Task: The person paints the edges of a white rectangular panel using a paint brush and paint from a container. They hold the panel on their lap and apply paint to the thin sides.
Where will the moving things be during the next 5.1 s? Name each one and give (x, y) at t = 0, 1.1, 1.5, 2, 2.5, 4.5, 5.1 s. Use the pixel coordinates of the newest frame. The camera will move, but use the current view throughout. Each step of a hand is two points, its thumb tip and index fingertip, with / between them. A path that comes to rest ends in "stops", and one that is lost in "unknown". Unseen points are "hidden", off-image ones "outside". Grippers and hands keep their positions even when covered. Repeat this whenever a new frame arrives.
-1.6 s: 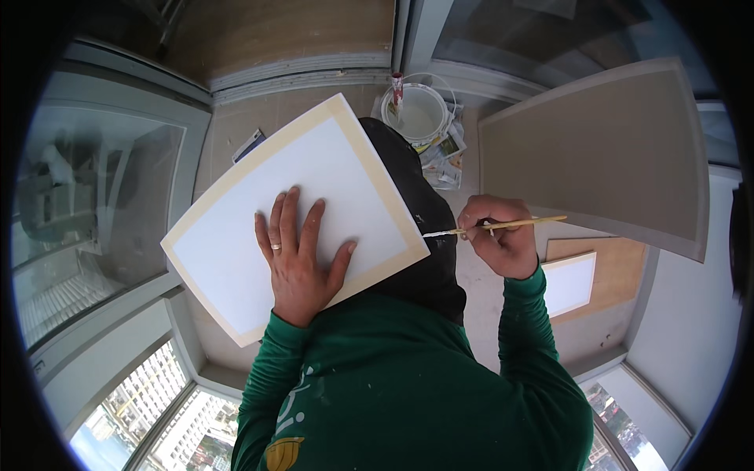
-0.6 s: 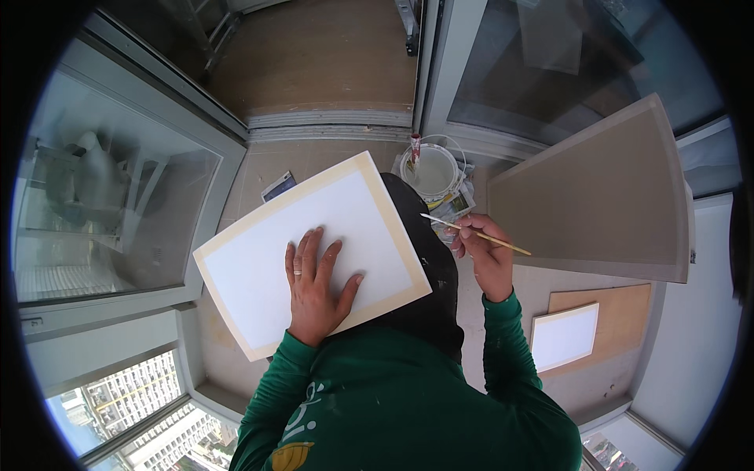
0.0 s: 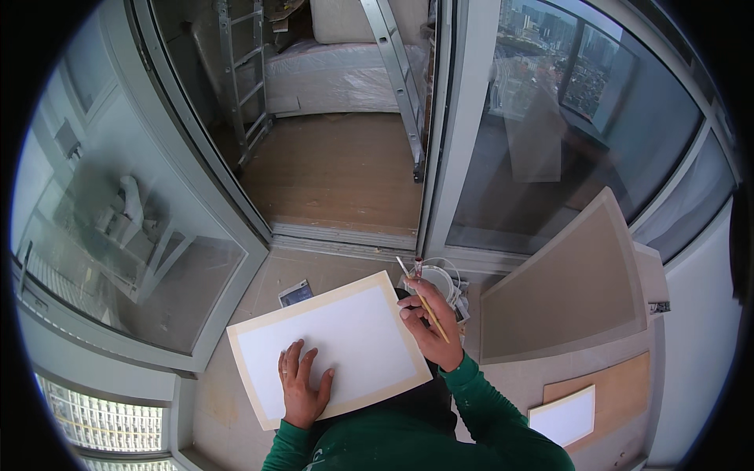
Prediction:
thin wooden paint brush: (424, 301) (455, 303) (442, 293) hidden hidden hidden hidden
left hand: (328, 374)/(314, 353) (316, 377)/(304, 355) (319, 379)/(306, 357) (320, 380)/(307, 357) (325, 378)/(312, 356) (224, 389)/(223, 381) (297, 432)/(312, 428)
right hand: (404, 313)/(409, 283) (452, 313)/(454, 301) (431, 307)/(434, 292) (424, 312)/(433, 284) (426, 311)/(436, 280) (612, 426)/(681, 339) (332, 318)/(294, 280)

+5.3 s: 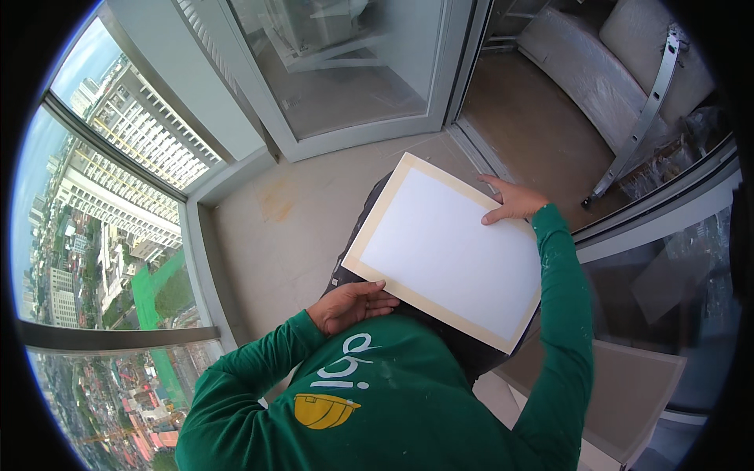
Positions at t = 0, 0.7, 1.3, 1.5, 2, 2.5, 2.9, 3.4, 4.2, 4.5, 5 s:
white panel with masking tape border: (448, 252) (463, 233) (474, 234) (472, 236) (474, 237) (473, 240) (473, 244) (475, 246) (478, 246) (477, 246) (468, 234)
left hand: (383, 285)/(391, 287) (387, 214)/(402, 221) (444, 150)/(445, 158) (449, 155)/(446, 162) (456, 155)/(447, 162) (461, 164)/(447, 175) (462, 167)/(446, 179) (464, 173)/(449, 179) (448, 187)/(457, 177) (460, 176)/(453, 175) (447, 162)/(434, 171)
right hand: (485, 225)/(481, 178) (499, 209)/(507, 167) (527, 237)/(539, 227) (526, 248)/(533, 243) (530, 251)/(534, 248) (524, 257)/(536, 252) (526, 257)/(536, 253) (531, 256)/(526, 248) (539, 253)/(528, 251) (540, 259)/(537, 257) (559, 276)/(549, 270)

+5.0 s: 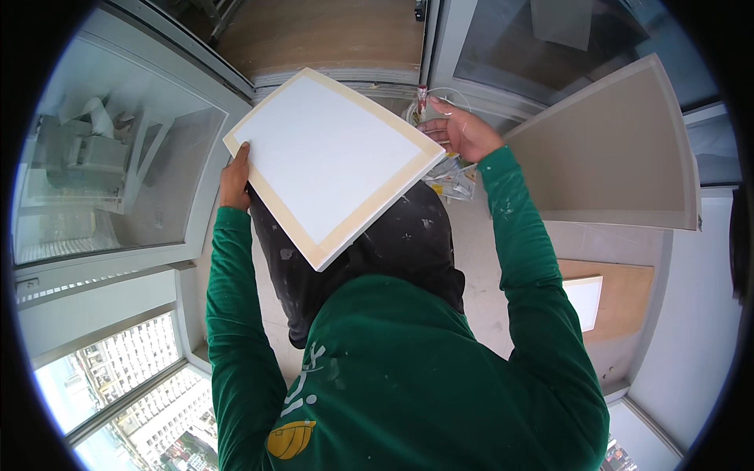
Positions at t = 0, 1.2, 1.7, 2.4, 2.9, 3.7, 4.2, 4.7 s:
white panel with masking tape border: (329, 160) (323, 163) (334, 162) (347, 163) (338, 164) (327, 166) hidden hidden
left hand: (247, 142)/(255, 154) (230, 187)/(241, 191) (254, 188)/(243, 163) (363, 151)/(367, 120) unknown
right hand: (430, 103)/(425, 103) (427, 148)/(429, 135) (430, 154)/(438, 136) (415, 191)/(429, 153) (408, 211)/(417, 169) (400, 234)/(398, 195) (464, 201)/(465, 180) (428, 274)/(422, 249)

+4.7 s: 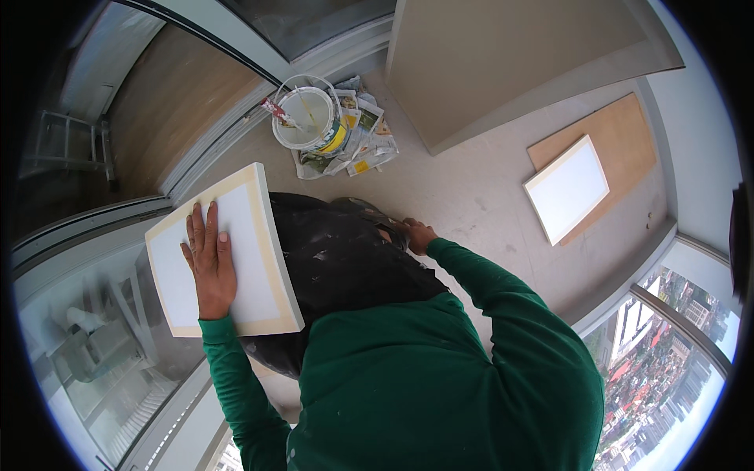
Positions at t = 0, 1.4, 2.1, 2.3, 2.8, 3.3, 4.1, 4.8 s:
white panel with masking tape border: hidden hidden hidden hidden (223, 253) (221, 249) (219, 251) (232, 231)
right hand: (412, 242)/(392, 223) (322, 266)/(282, 240) (331, 281)/(289, 269) (334, 281)/(292, 274) (367, 223)/(351, 191) (409, 240)/(400, 230) (253, 121)/(262, 69) (227, 187)/(193, 154)

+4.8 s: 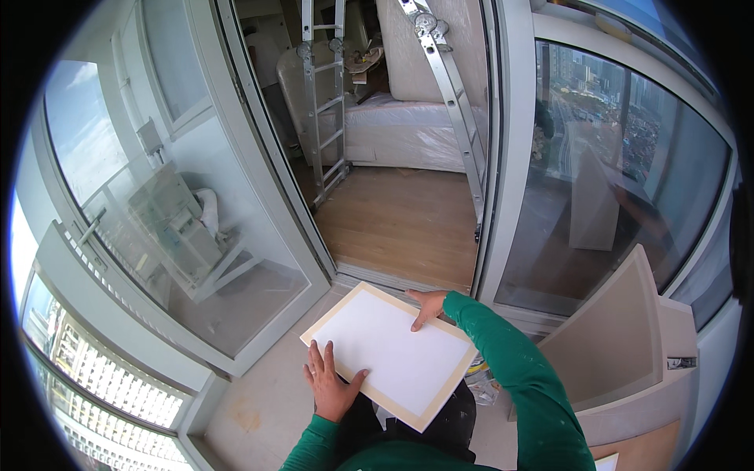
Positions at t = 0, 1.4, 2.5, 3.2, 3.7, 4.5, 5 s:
white panel with masking tape border: (391, 352) (364, 358) (374, 363) (373, 367) (375, 365) (377, 363) hidden
left hand: (367, 373)/(331, 346) (321, 338)/(327, 326) (336, 341)/(328, 319) (380, 344)/(385, 322) stops
right hand: (415, 331)/(409, 290) (399, 329)/(421, 308) (413, 358)/(440, 339) (480, 356)/(482, 351) (482, 349)/(480, 348) (471, 347)/(473, 345) (469, 347)/(471, 346)

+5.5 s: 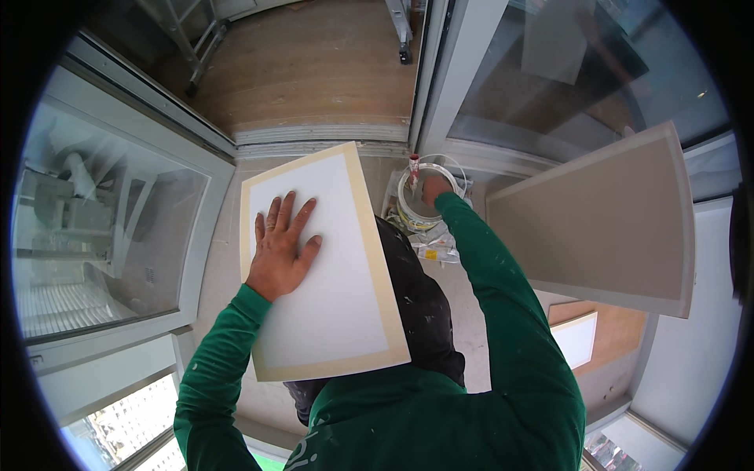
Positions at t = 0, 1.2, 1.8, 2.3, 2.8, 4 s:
thin wooden paint brush: hidden (473, 216) (484, 218) (480, 220) (487, 227) (465, 339)
right hand: (424, 197)/(427, 192) (470, 211)/(467, 209) (495, 214)/(488, 212) (472, 216)/(472, 213) (502, 224)/(492, 218) (462, 339)/(458, 333)

